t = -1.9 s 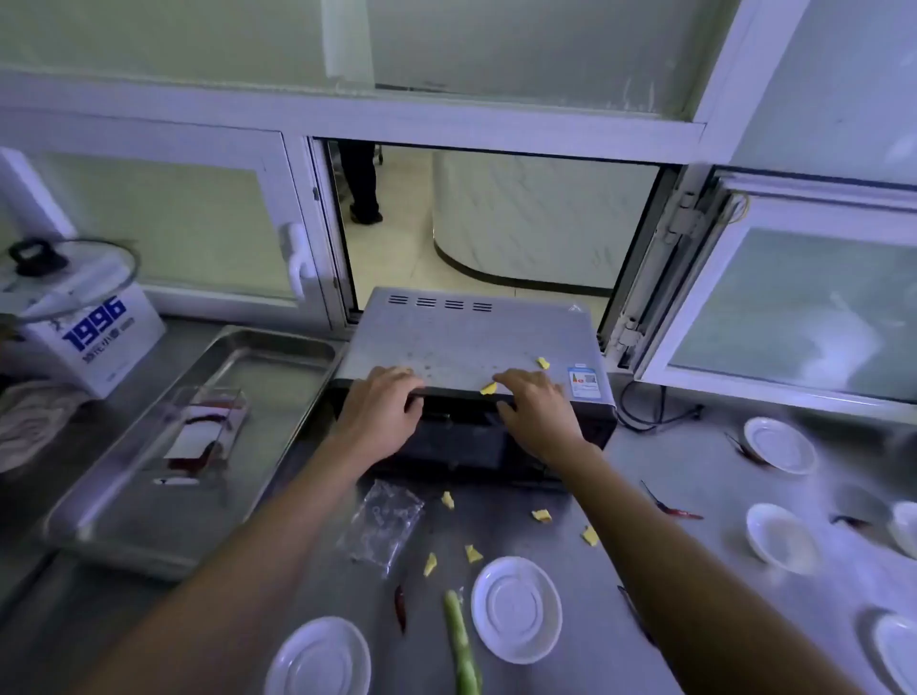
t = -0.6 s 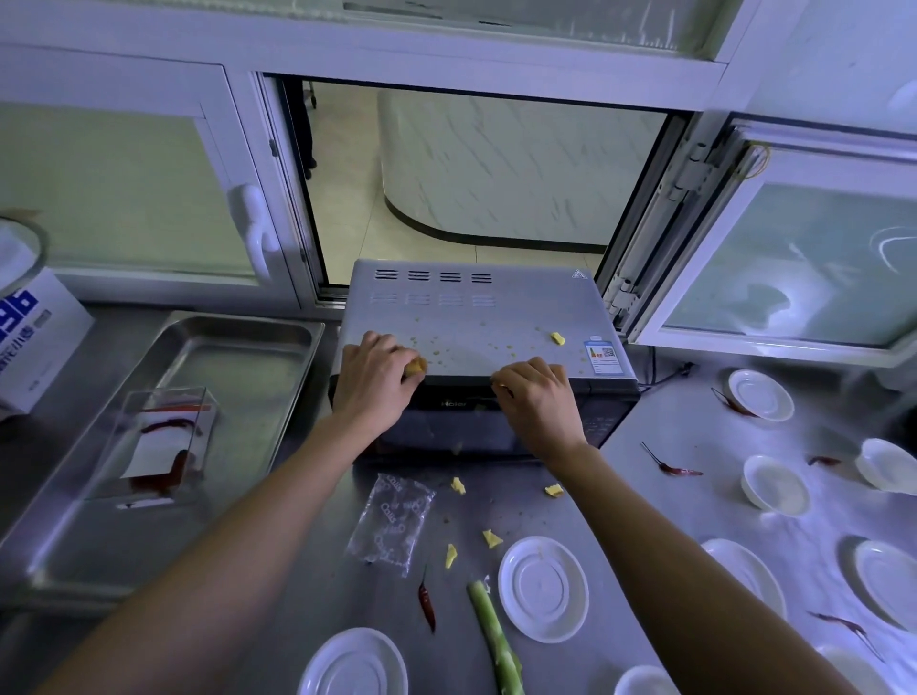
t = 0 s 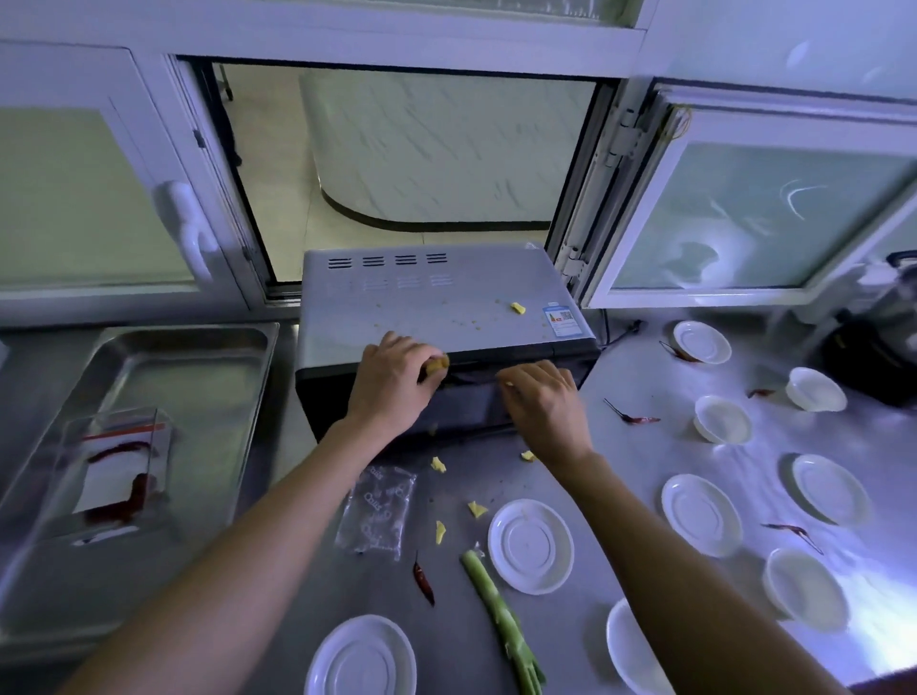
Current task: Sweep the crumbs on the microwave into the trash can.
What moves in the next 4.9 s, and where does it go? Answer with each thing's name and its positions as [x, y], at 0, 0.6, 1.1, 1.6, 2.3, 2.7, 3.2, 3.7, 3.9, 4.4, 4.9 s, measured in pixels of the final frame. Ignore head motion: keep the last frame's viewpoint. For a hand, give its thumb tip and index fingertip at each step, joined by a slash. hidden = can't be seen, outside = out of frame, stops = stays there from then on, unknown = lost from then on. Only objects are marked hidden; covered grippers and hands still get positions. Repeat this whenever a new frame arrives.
yellow food crumb: [436, 365] [762, 533] outside outside outside outside outside hidden hidden hidden hidden
left hand: [443, 373]/[436, 360] [764, 544]/[760, 534] outside outside outside outside outside outside outside outside outside
right hand: [512, 388]/[507, 386] [854, 603]/[853, 598] outside outside outside outside outside outside outside outside outside

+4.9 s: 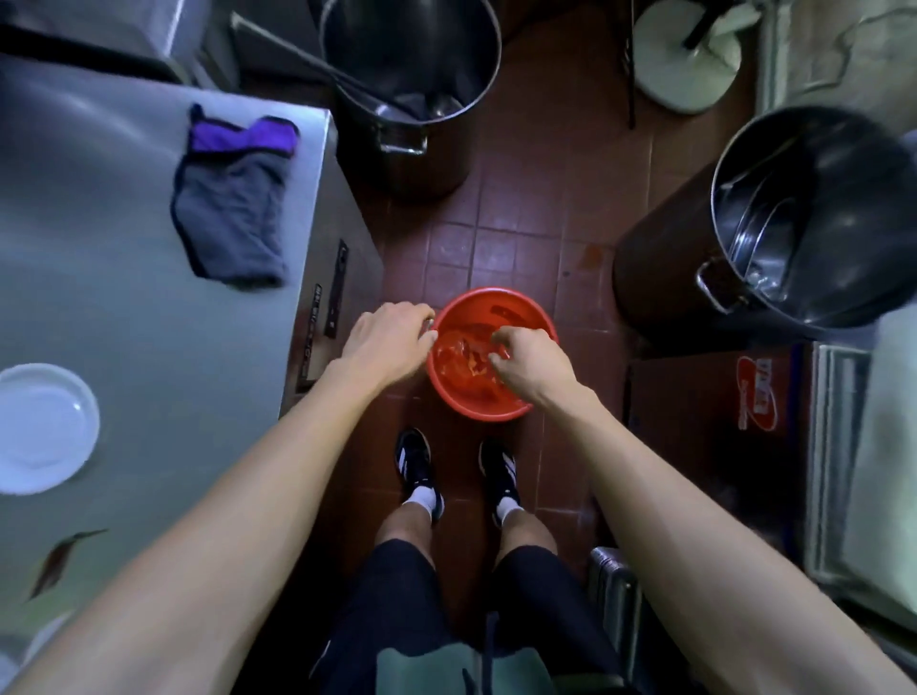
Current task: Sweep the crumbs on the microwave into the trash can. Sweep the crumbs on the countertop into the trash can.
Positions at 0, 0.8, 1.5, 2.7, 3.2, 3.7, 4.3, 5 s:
left hand: [435, 331]/[429, 314] [276, 438]/[240, 393] outside outside unknown
right hand: [493, 352]/[490, 342] [383, 390]/[363, 358] outside outside unknown

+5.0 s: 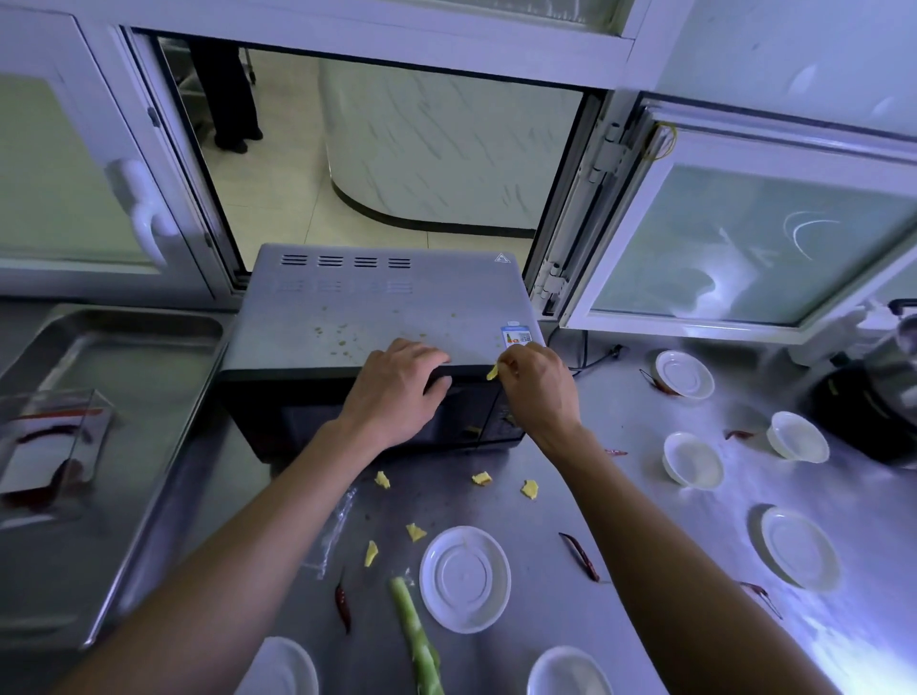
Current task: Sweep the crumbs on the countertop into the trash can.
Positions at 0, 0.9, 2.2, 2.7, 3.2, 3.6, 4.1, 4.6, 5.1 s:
yellow food crumb: [493, 373] [510, 454] [522, 520] [517, 521] [511, 516] [511, 524] [549, 537] [755, 687] outside
yellow food crumb: [481, 479] [481, 479] hidden [487, 486] [484, 491] [476, 512] [506, 529] [717, 657] outside
left hand: [447, 374]/[445, 356] [465, 473]/[472, 464] [481, 492]/[489, 476] [479, 491]/[484, 482] [478, 496]/[483, 488] [474, 515]/[477, 511] [498, 530]/[507, 528] [713, 660]/[717, 656] outside
right hand: [512, 362]/[507, 371] [527, 446]/[525, 454] [541, 519]/[534, 523] [531, 516]/[531, 527] [517, 515]/[517, 512] [525, 524]/[524, 529] [558, 541]/[558, 542] outside outside

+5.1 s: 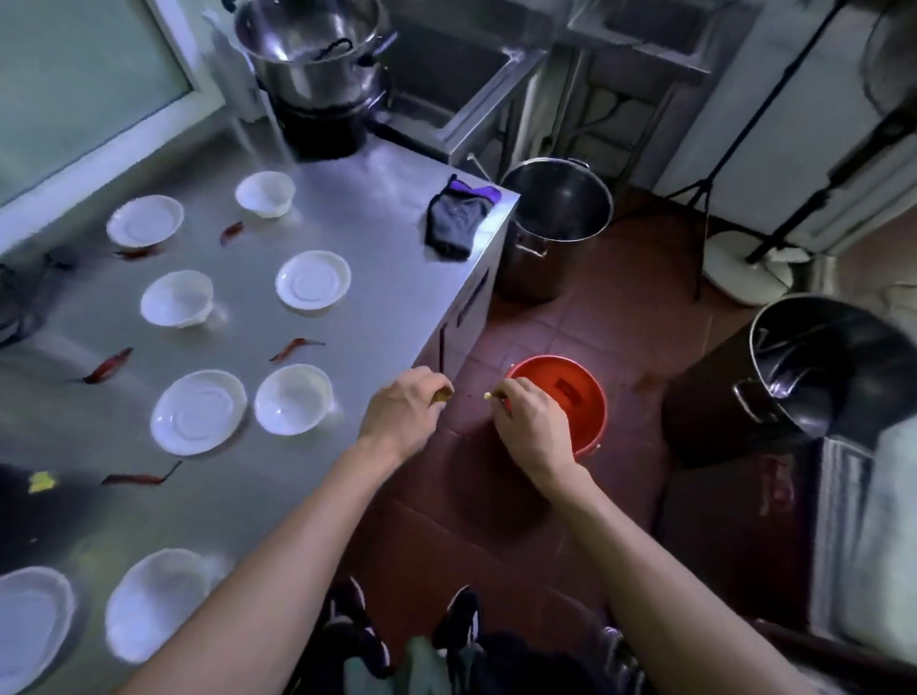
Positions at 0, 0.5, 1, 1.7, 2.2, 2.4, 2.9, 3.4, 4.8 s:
yellow food crumb: [489, 396] [557, 374] [575, 379] [570, 410] [554, 415] [553, 418] hidden hidden hidden
yellow food crumb: [443, 394] [513, 358] [536, 354] [551, 389] [549, 399] [547, 404] hidden hidden hidden
left hand: [444, 401]/[448, 390] [512, 363]/[519, 357] [535, 358]/[543, 354] [548, 391]/[555, 389] [545, 397]/[551, 397] [542, 403]/[548, 402] [545, 399]/[547, 396] [541, 356]/[539, 349] [431, 293]/[413, 280]
right hand: [494, 398]/[499, 402] [563, 374]/[565, 378] [581, 379]/[581, 385] [576, 410]/[574, 412] [559, 415]/[558, 418] [558, 418]/[556, 419] [559, 414]/[559, 410] [577, 376]/[574, 372] [480, 274]/[463, 264]

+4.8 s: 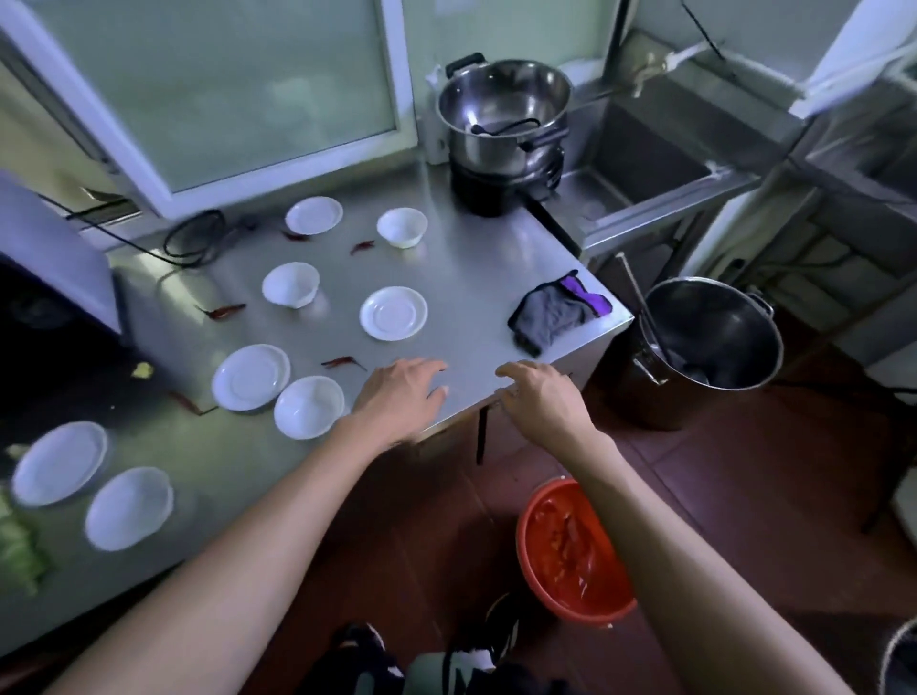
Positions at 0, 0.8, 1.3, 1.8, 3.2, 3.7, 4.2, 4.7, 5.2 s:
yellow food crumb: [142, 370] [142, 370] [142, 370] [142, 370] [116, 382] [40, 403] [18, 411] [20, 411] [37, 404]
yellow food crumb: hidden outside outside outside outside outside outside outside [9, 418]
left hand: [443, 385]/[442, 363] [4, 522]/[9, 487] outside [44, 433]/[54, 418] [46, 419]/[60, 408] outside outside outside outside
right hand: [503, 390]/[498, 371] [119, 481]/[121, 461] [37, 503]/[37, 486] [119, 406]/[121, 394] [115, 380]/[114, 381] [38, 399]/[36, 403] [18, 408]/[14, 411] [18, 408]/[15, 411] [32, 404]/[32, 405]

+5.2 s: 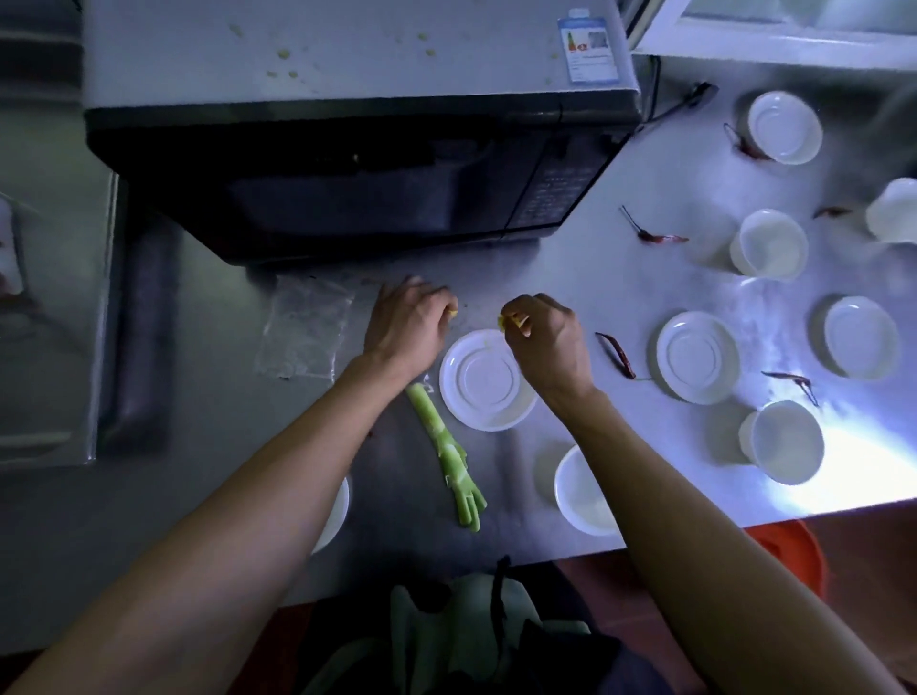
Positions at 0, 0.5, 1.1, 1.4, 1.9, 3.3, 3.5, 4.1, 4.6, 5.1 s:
yellow food crumb: [514, 321] [724, 419] outside outside outside [787, 590] [780, 578] [757, 570] hidden hidden
yellow food crumb: [451, 311] [662, 385] outside outside outside [790, 572] [788, 568] hidden hidden hidden
left hand: [439, 313]/[449, 310] [661, 382]/[664, 383] outside outside outside [802, 573]/[797, 574] [799, 570]/[794, 570] [763, 554]/[760, 554] [780, 561]/[771, 555] [866, 579]/[857, 568]
right hand: [515, 322]/[508, 319] [731, 420]/[723, 420] outside outside outside [789, 594]/[787, 589] [781, 584]/[781, 579] [755, 577]/[755, 572] [772, 584]/[767, 578] [860, 608]/[851, 602]

